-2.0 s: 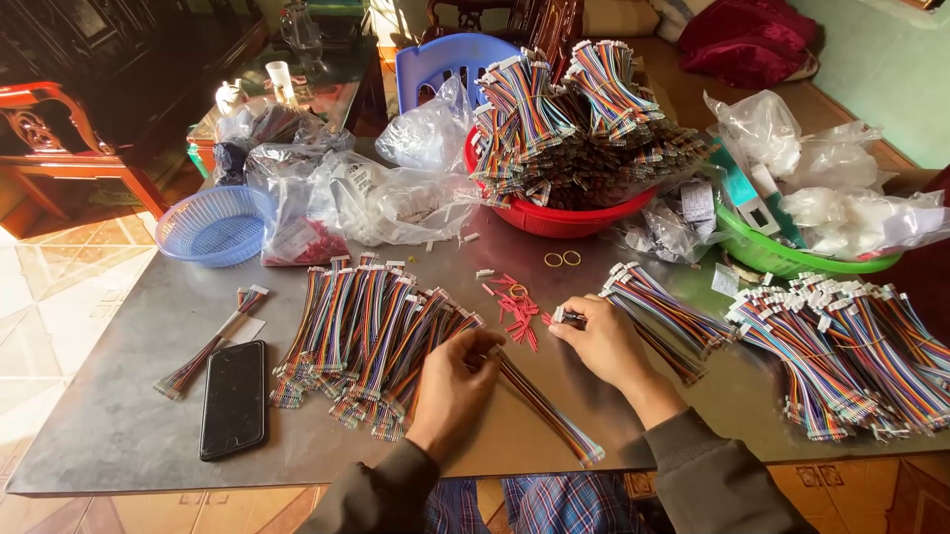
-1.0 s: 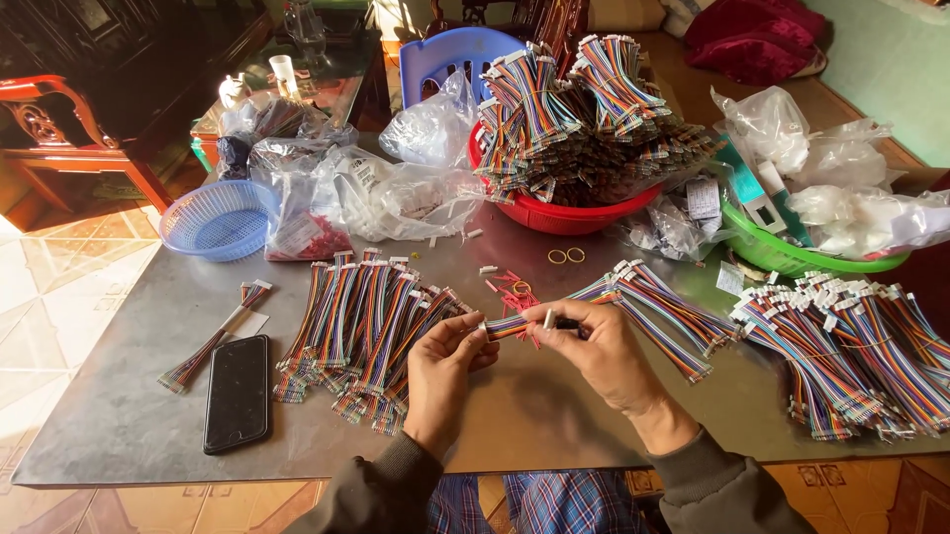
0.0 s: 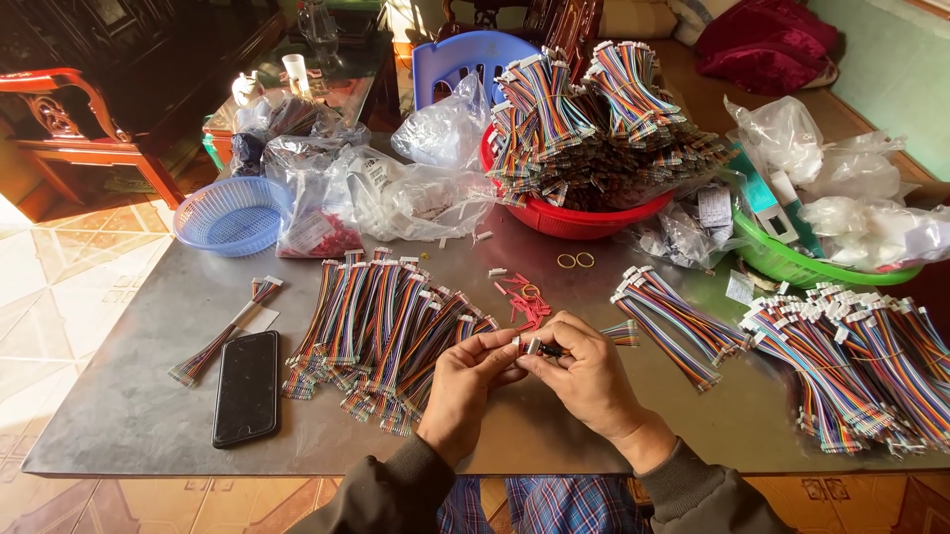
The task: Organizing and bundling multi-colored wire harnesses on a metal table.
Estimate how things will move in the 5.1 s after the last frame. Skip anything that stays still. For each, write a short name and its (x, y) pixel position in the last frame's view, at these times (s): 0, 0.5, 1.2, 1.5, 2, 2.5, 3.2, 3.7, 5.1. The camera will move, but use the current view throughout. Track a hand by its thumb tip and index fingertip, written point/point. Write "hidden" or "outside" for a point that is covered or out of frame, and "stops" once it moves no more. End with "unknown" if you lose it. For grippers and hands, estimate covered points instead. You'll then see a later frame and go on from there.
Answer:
small black tool with white connector tip: (545, 349) (548, 338) (539, 354) (534, 358) (534, 356) (536, 354) (531, 351) (665, 319) (576, 329)
multi-colored wire harness: (579, 340) (570, 326) (568, 327) (563, 332) (564, 331) (565, 330) (517, 363) (657, 329) hidden
left hand: (516, 347)/(520, 335) (508, 342)/(508, 331) (524, 351)/(522, 343) (527, 358)/(528, 354) (524, 349)/(524, 341) (520, 349)/(517, 339) (520, 342)/(494, 300) (449, 352)/(471, 308) (497, 356)/(517, 345)
right hand: (523, 360)/(527, 348) (537, 343)/(541, 357) (537, 359)/(558, 375) (541, 367)/(554, 377) (539, 362)/(550, 376) (538, 363)/(560, 374) (513, 363)/(512, 377) (648, 333)/(678, 341) (587, 335)/(583, 333)

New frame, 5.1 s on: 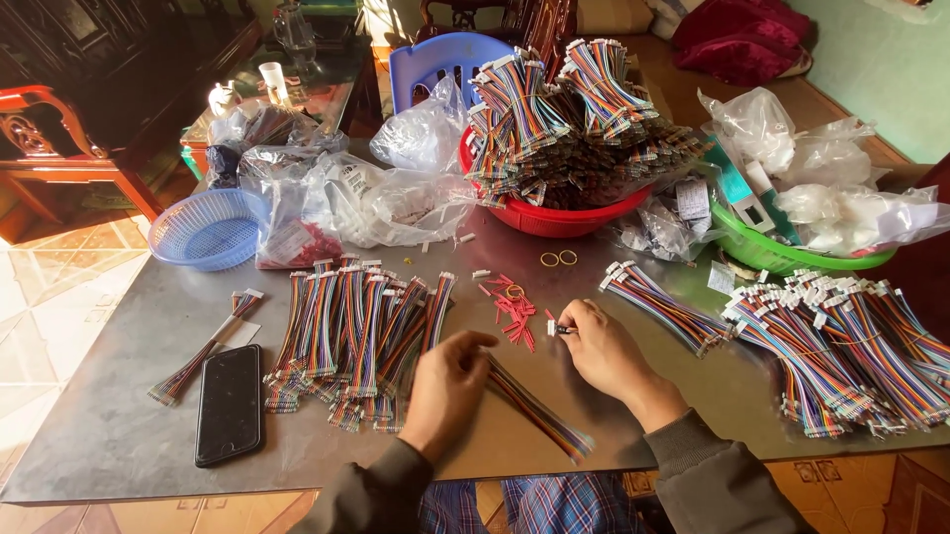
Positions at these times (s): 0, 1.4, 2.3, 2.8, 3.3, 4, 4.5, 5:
small black tool with white connector tip: (561, 328) (538, 345) (524, 354) (521, 358) (526, 357) (532, 346) (666, 300) (570, 333)
multi-colored wire harness: (531, 406) (566, 326) (545, 339) (550, 330) (547, 327) (523, 366) (649, 307) hidden
left hand: (481, 360)/(501, 347) (496, 347)/(499, 334) (499, 347)/(500, 338) (505, 352)/(505, 341) (513, 357)/(512, 352) (490, 335)/(470, 304) (408, 344)/(421, 281) (511, 358)/(521, 354)
right hand: (572, 333)/(568, 331) (526, 349)/(513, 330) (509, 368)/(496, 335) (523, 363)/(549, 378) (530, 364)/(553, 377) (508, 359)/(510, 368) (657, 311)/(664, 307) (548, 362)/(548, 352)

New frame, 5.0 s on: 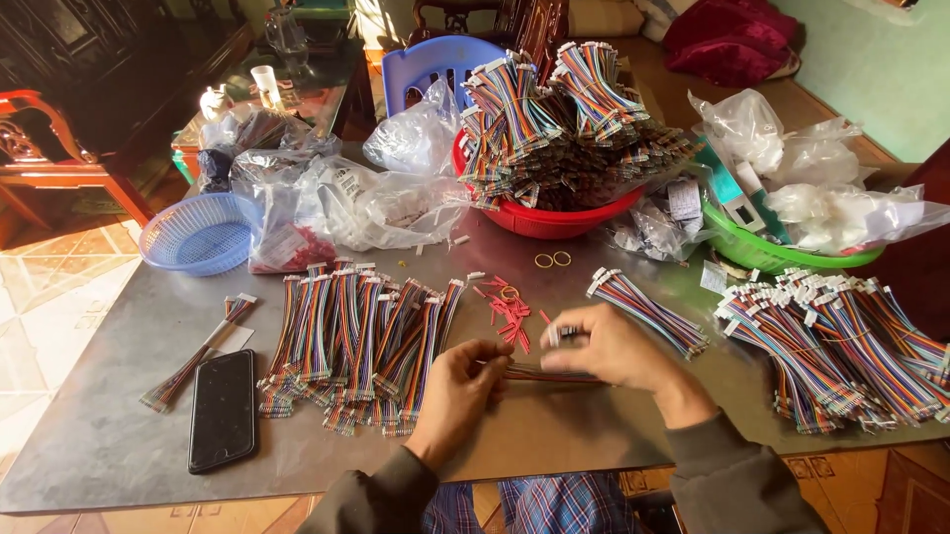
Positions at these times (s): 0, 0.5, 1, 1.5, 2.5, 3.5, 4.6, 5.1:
small black tool with white connector tip: (564, 334) (550, 323) (578, 319) (539, 353) (525, 362) (526, 368) (527, 359) (520, 358)
multi-colored wire harness: (549, 377) (536, 365) (542, 362) (534, 350) (557, 341) (546, 344) (553, 335) (553, 334)
left hand: (506, 360)/(516, 356) (503, 373)/(508, 354) (507, 370)/(499, 357) (505, 368)/(494, 353) (498, 358)/(499, 345) (501, 356)/(502, 349) (511, 361)/(510, 356) (505, 352)/(503, 344)
right hand: (543, 363)/(543, 354) (560, 329)/(557, 325) (560, 323)/(548, 323) (523, 359)/(513, 349) (522, 369)/(506, 340) (509, 372)/(496, 350) (527, 363)/(550, 379) (518, 363)/(529, 377)

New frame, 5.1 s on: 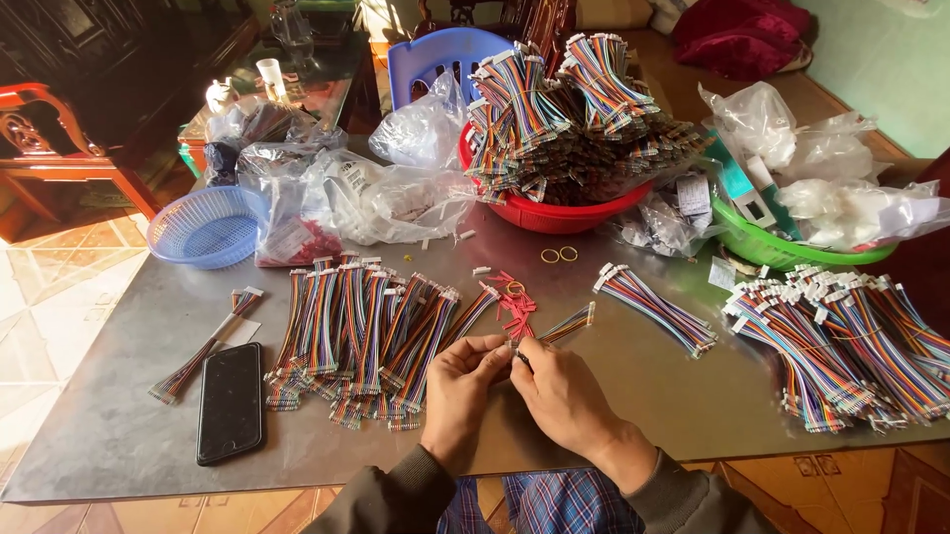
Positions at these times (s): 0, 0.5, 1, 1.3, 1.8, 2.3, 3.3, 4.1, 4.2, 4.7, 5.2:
small black tool with white connector tip: (522, 356) (550, 344) (670, 298) (672, 295) (561, 327) (558, 322) (567, 334) (538, 355) (541, 353) (532, 359) (544, 362)
multi-colored wire harness: (555, 332) (534, 356) (645, 305) (643, 313) (651, 316) stops
multi-colored wire harness: hidden hidden hidden hidden (543, 368) (540, 360) (537, 336) (566, 341) (567, 342) (560, 345) (572, 333)
left hand: (508, 350)/(506, 341) (499, 338)/(455, 298) (435, 340)/(438, 285) (455, 359)/(459, 341) (500, 360)/(508, 353) (487, 359)/(501, 342) (493, 345)/(488, 329) (510, 355)/(511, 346) (510, 355)/(509, 345) (503, 351)/(503, 342) (505, 352)/(510, 338)
right hand: (521, 361)/(532, 375) (519, 351)/(550, 371) (651, 308)/(670, 294) (650, 304)/(669, 288) (548, 337)/(539, 338) (544, 335)/(549, 335) (539, 345)/(532, 324) (519, 369)/(509, 344) (518, 367)/(519, 353) (510, 368)/(507, 341) (513, 362)/(524, 338)

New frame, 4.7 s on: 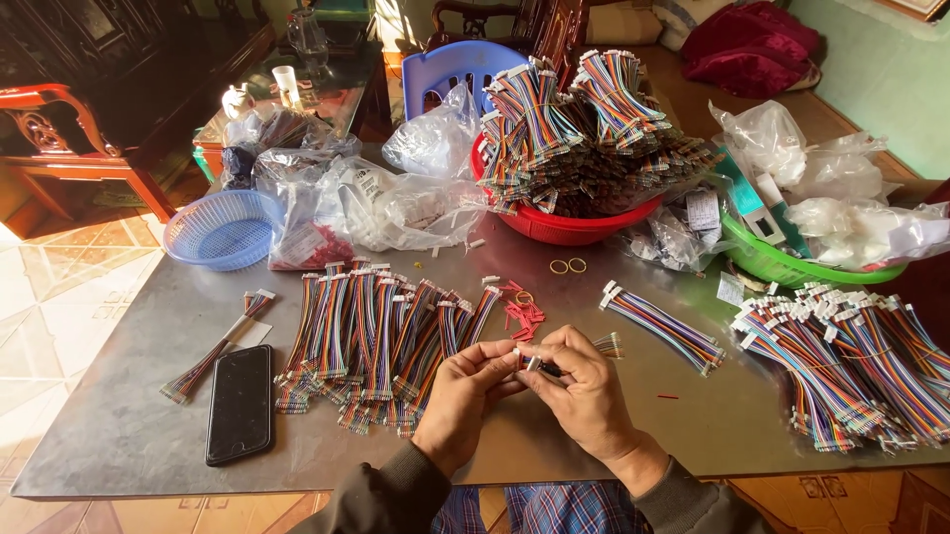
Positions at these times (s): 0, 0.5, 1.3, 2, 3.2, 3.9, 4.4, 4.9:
small black tool with white connector tip: (543, 366) (557, 369) (549, 364) (542, 362) (532, 363) (583, 358) (597, 322) (661, 315)
multi-colored wire harness: (572, 353) (585, 341) (569, 352) (573, 345) (560, 334) (554, 364) (629, 346) (647, 316)
left hand: (514, 358)/(514, 348) (516, 358)/(522, 345) (517, 358)/(521, 349) (511, 352)/(509, 342) (521, 361)/(522, 354) (506, 343)/(489, 327) (475, 350)/(502, 299) (447, 354)/(478, 301)
right hand: (522, 375)/(519, 347) (525, 369)/(537, 345) (519, 373)/(526, 344) (535, 365)/(548, 383) (533, 368)/(543, 377) (564, 365)/(572, 378) (585, 336)/(583, 325) (646, 323)/(654, 323)

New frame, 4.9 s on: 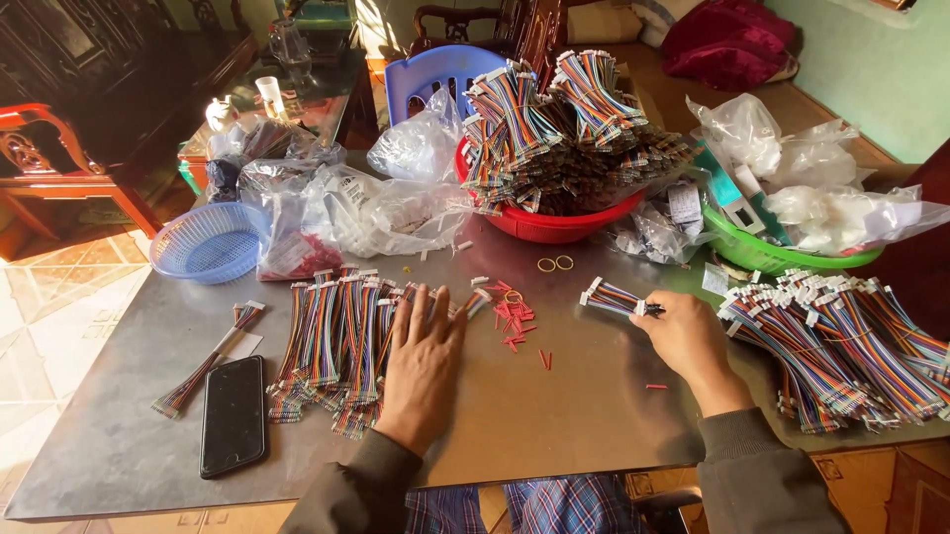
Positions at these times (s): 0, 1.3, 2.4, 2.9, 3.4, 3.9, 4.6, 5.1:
small black tool with white connector tip: (649, 309) (596, 346) (654, 315) (553, 376) (550, 375) (532, 378) (530, 375) (537, 378)
multi-colored wire harness: (634, 310) (614, 316) stops
multi-colored wire harness: hidden (573, 332) (540, 338) (577, 342) (586, 362) (562, 365) (568, 356) (572, 358)
left hand: (438, 357)/(466, 303) (528, 347)/(549, 334) (497, 357)/(483, 358) (501, 361)/(501, 347) (520, 370)/(520, 358) (509, 368)/(512, 357) (516, 371)/(515, 359) (523, 377)/(522, 367)
right hand: (634, 318)/(642, 316) (583, 355)/(580, 351) (625, 313)/(626, 301) (552, 379)/(534, 344) (529, 383)/(524, 362) (519, 389)/(504, 353) (527, 381)/(540, 393) (538, 384)/(558, 395)

